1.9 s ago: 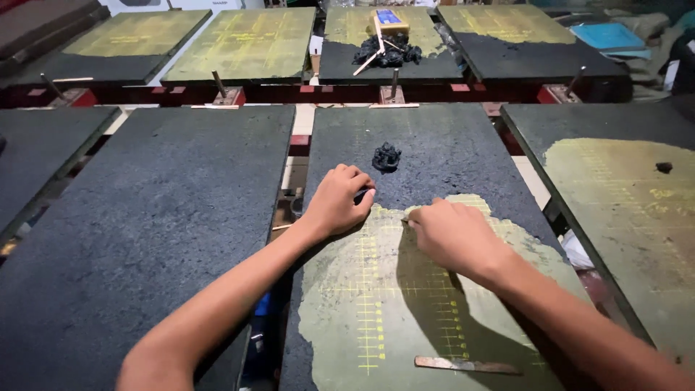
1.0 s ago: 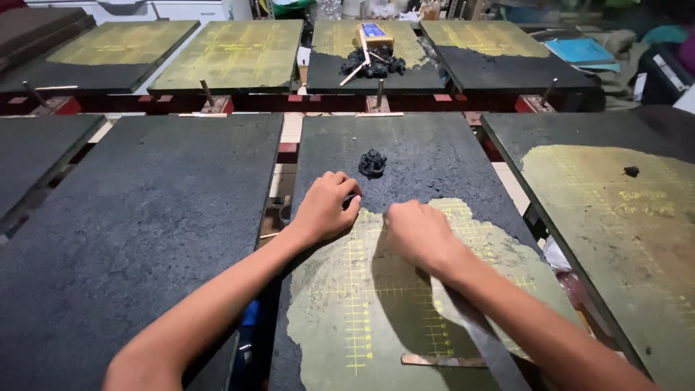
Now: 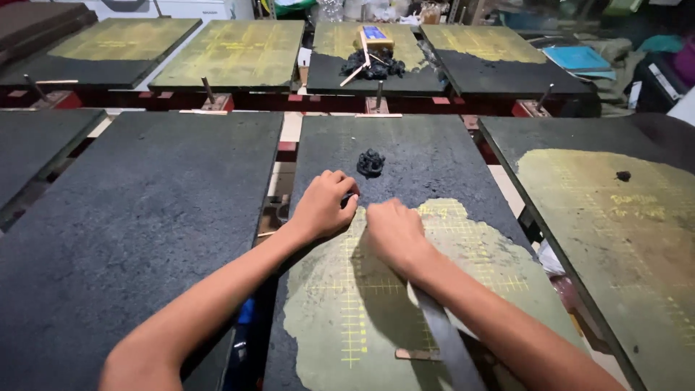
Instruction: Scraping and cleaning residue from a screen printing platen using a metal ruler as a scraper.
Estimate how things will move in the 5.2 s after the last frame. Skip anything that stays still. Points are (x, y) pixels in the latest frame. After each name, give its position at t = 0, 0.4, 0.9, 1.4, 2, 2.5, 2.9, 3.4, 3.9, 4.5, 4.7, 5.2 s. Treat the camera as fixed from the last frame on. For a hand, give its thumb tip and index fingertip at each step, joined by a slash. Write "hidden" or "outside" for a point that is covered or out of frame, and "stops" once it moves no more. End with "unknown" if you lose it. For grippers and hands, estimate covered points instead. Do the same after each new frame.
metal ruler: (434, 317) (439, 308) (443, 306) (482, 317) (473, 313) (468, 285) (447, 305) (426, 324) (494, 283) (452, 312) (475, 303) (512, 309)
left hand: (355, 199)/(352, 197) (355, 201)/(352, 197) (356, 200)/(353, 197) (360, 207)/(360, 206) (357, 206)/(360, 203) (358, 209)/(363, 207) (354, 204)/(358, 202) stops
right hand: (377, 222)/(381, 232) (381, 220)/(383, 226) (380, 215)/(389, 225) (411, 265)/(389, 226) (403, 251)/(408, 256) (380, 221)/(388, 232) (383, 229)/(391, 234) (379, 232)/(386, 237) (402, 204)/(404, 210) (387, 217)/(395, 234) (397, 208)/(400, 227) (421, 217)/(417, 218)

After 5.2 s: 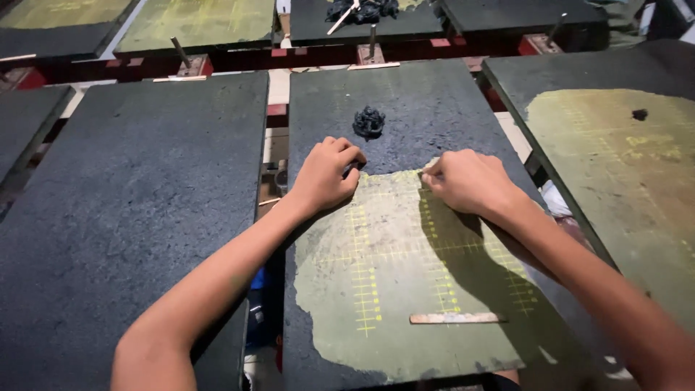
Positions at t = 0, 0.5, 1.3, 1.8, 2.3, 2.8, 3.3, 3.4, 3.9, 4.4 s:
metal ruler: (526, 267) (511, 265) (505, 261) (519, 257) (511, 251) (514, 254) (508, 254) (507, 254) (508, 258) (491, 258)
right hand: (429, 180)/(423, 180) (420, 170)/(418, 174) (423, 173)/(418, 169) (431, 179)/(426, 177) (426, 175)/(422, 170) (427, 181)/(423, 176) (421, 173)/(417, 167) (421, 172)/(417, 166) (424, 170)/(421, 167) (413, 176)/(409, 174)

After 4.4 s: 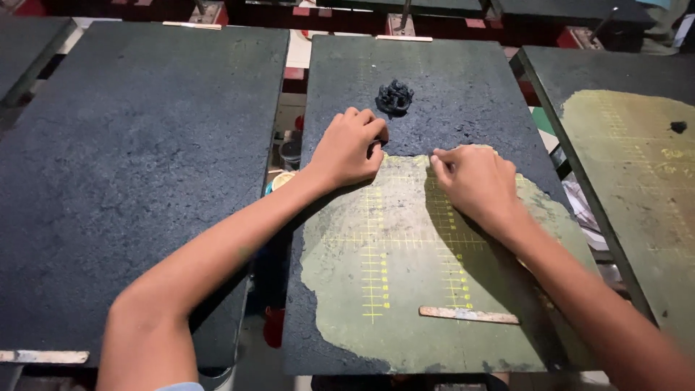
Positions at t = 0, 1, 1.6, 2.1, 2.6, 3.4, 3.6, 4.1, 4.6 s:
metal ruler: (508, 258) (501, 260) (557, 251) (527, 259) (523, 251) stops
left hand: (377, 150)/(379, 145) (377, 149)/(379, 143) (398, 151)/(394, 152) (442, 155)/(439, 151) (430, 154)/(425, 142) (446, 156)/(439, 148) (440, 151)/(440, 149) (434, 120)/(433, 121) (427, 113)/(430, 113)
right hand: (438, 162)/(432, 159) (432, 160)/(432, 164) (483, 144)/(477, 136) (481, 183)/(490, 163) (470, 158)/(465, 150) (455, 143)/(458, 142) (459, 144)/(459, 144) (449, 158)/(450, 148) (446, 144)/(452, 142)

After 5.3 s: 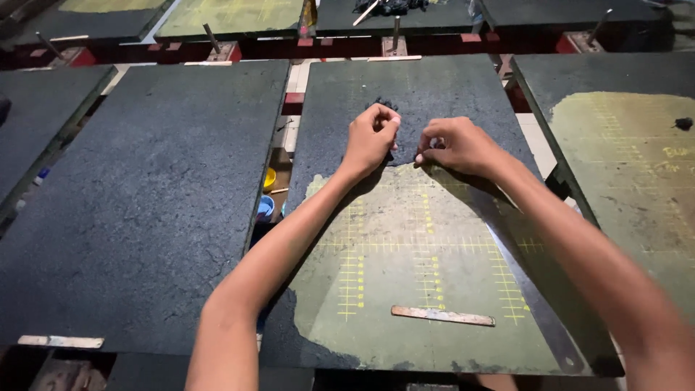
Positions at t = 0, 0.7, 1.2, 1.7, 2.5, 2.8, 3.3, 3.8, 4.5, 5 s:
left hand: (396, 121)/(399, 121) (394, 119)/(398, 120) (394, 119)/(398, 120) (393, 119)/(396, 120) (391, 112)/(392, 118) (387, 111)/(390, 115) (388, 113)/(391, 117) (389, 114)/(391, 117) (392, 113)/(394, 117) (382, 105)/(391, 115)
right hand: (424, 156)/(424, 156) (424, 151)/(427, 147) (419, 150)/(422, 148) (421, 166)/(420, 151) (416, 141)/(413, 141) (416, 154)/(414, 147) (417, 173)/(409, 150) (415, 154)/(415, 158) (418, 149)/(414, 150) (410, 165)/(409, 156)

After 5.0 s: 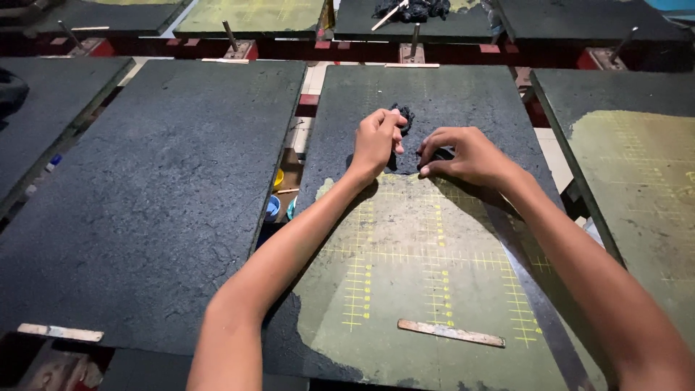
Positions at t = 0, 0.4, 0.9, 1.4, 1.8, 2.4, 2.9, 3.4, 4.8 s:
right hand: (423, 174)/(422, 166) (422, 160)/(424, 163) (422, 151)/(417, 156) (425, 168)/(419, 167) (419, 161)/(421, 161) (417, 173)/(409, 158) (420, 164)/(413, 161) (412, 164)/(411, 156) (412, 166)/(414, 161)

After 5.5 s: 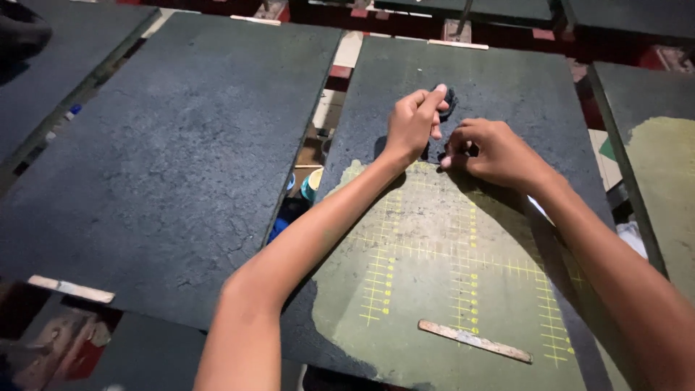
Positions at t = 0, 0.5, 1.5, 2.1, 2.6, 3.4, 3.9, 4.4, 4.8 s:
left hand: (442, 88)/(445, 109) (441, 86)/(445, 106) (444, 88)/(448, 109) (455, 107)/(457, 113) (436, 142)/(434, 139) (408, 102)/(428, 107) (438, 152)/(439, 142) (446, 161)/(442, 158) (433, 159)/(438, 139)
right hand: (448, 164)/(452, 160) (452, 153)/(459, 152) (443, 158)/(447, 156) (454, 130)/(450, 139) (447, 160)/(446, 154) (438, 150)/(441, 147) (496, 90)/(465, 111) (458, 157)/(460, 154) (464, 148)/(469, 148)

